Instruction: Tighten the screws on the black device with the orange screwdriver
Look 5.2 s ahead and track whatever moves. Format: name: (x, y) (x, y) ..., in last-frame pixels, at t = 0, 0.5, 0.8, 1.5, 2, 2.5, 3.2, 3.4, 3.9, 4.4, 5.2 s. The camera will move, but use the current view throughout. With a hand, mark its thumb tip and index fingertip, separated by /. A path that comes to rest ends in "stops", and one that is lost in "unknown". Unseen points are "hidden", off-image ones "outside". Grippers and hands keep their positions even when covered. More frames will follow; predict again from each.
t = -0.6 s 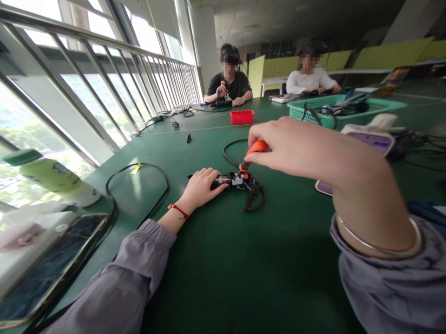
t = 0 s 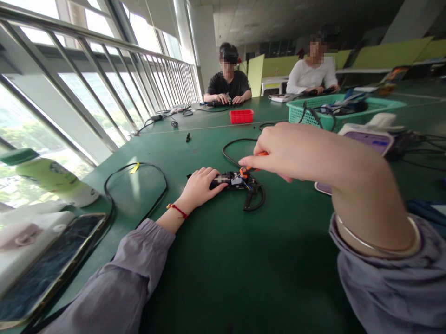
orange and black screwdriver: (251, 163) (249, 161) (250, 160) (247, 155) (243, 151) (246, 151) (253, 160) (252, 165) (251, 161) (250, 165) (245, 159)
right hand: (246, 163)/(267, 170) (247, 154)/(252, 160) (246, 159)/(253, 161) (244, 161)/(245, 154) (243, 151)/(238, 145) (247, 150)/(248, 146) (253, 162)/(258, 164) (249, 166)/(261, 171) (243, 160)/(263, 167) (245, 160)/(262, 167) (236, 146)/(251, 157)

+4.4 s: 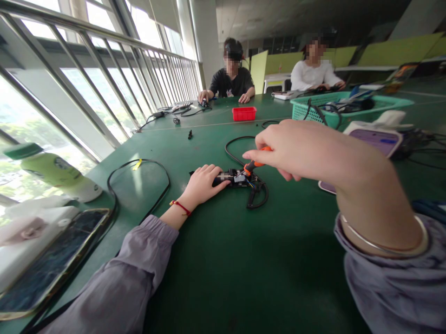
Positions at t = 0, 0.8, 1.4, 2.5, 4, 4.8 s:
orange and black screwdriver: (254, 162) (249, 155) (256, 157) (255, 153) (260, 160) (256, 161)
right hand: (250, 156)/(267, 164) (240, 142)/(256, 154) (253, 150)/(255, 149) (247, 148)/(253, 144) (257, 162)/(266, 171) (252, 161)/(261, 166)

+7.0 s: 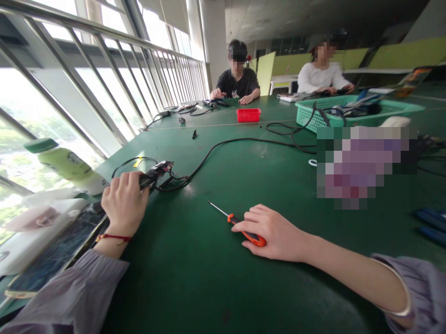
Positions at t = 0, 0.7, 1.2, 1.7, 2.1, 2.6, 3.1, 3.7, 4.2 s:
orange and black screwdriver: (240, 226) (272, 182) (270, 182) (266, 184) (261, 189) stops
black corded device: (144, 181) (237, 175) (234, 171) (233, 172) (229, 174) stops
left hand: (148, 183)/(142, 176) (236, 182)/(238, 170) (182, 178)/(180, 175) (226, 195)/(230, 196) (231, 187)/(234, 188) (232, 175)/(237, 174) (233, 182)/(238, 175) (235, 187)/(240, 185) (240, 178)/(242, 179)
right hand: (245, 246)/(234, 235) (269, 190)/(265, 175) (267, 190)/(262, 176) (262, 192)/(259, 178) (257, 200)/(253, 186) stops

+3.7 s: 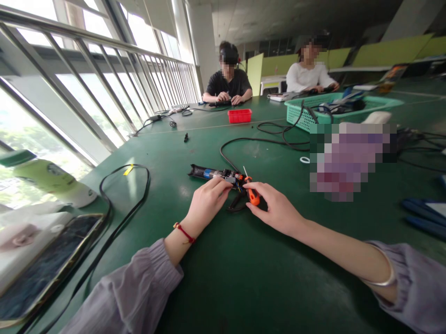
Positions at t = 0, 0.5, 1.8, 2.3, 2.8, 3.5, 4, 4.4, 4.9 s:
orange and black screwdriver: (252, 192) (251, 192) (262, 194) (264, 192) (263, 195) (261, 192) (262, 190) (261, 194) (260, 187)
left hand: (228, 190)/(233, 188) (233, 181)/(235, 181) (222, 182)/(219, 176) (225, 189)/(216, 177) (222, 185)/(215, 175) (220, 185)/(212, 176) stops
right hand: (250, 204)/(243, 189) (250, 205)/(243, 190) (260, 201)/(254, 194) (269, 195)/(257, 191) (268, 195)/(260, 196) (269, 190)/(264, 192) (265, 191)/(264, 182) (261, 195)/(260, 185) (263, 196)/(266, 179)

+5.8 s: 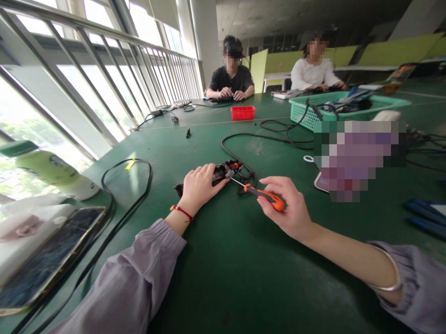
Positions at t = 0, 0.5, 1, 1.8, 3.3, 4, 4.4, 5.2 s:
orange and black screwdriver: (263, 195) (264, 191) (264, 187) (265, 189) (265, 192) (270, 188) (270, 193) (270, 194)
right hand: (260, 200)/(262, 186) (263, 197)/(263, 183) (265, 196)/(266, 182) (264, 194)/(266, 180) (269, 193)/(266, 186) (275, 194)/(276, 183) (274, 196)/(274, 187) (273, 196)/(271, 188)

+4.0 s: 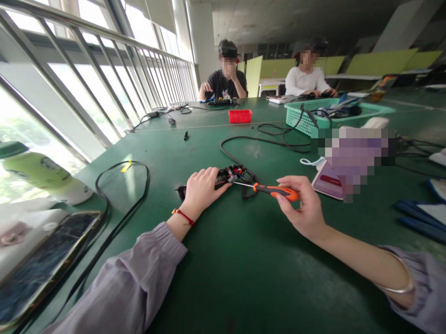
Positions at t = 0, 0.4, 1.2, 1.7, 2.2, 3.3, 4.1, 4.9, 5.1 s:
right hand: (277, 196)/(278, 185) (275, 198)/(276, 189) (275, 198)/(273, 190) (277, 198)/(279, 183) (275, 200)/(276, 185) (276, 199)/(278, 184) (280, 197)/(276, 183) (277, 200)/(276, 185) (275, 201)/(271, 192)

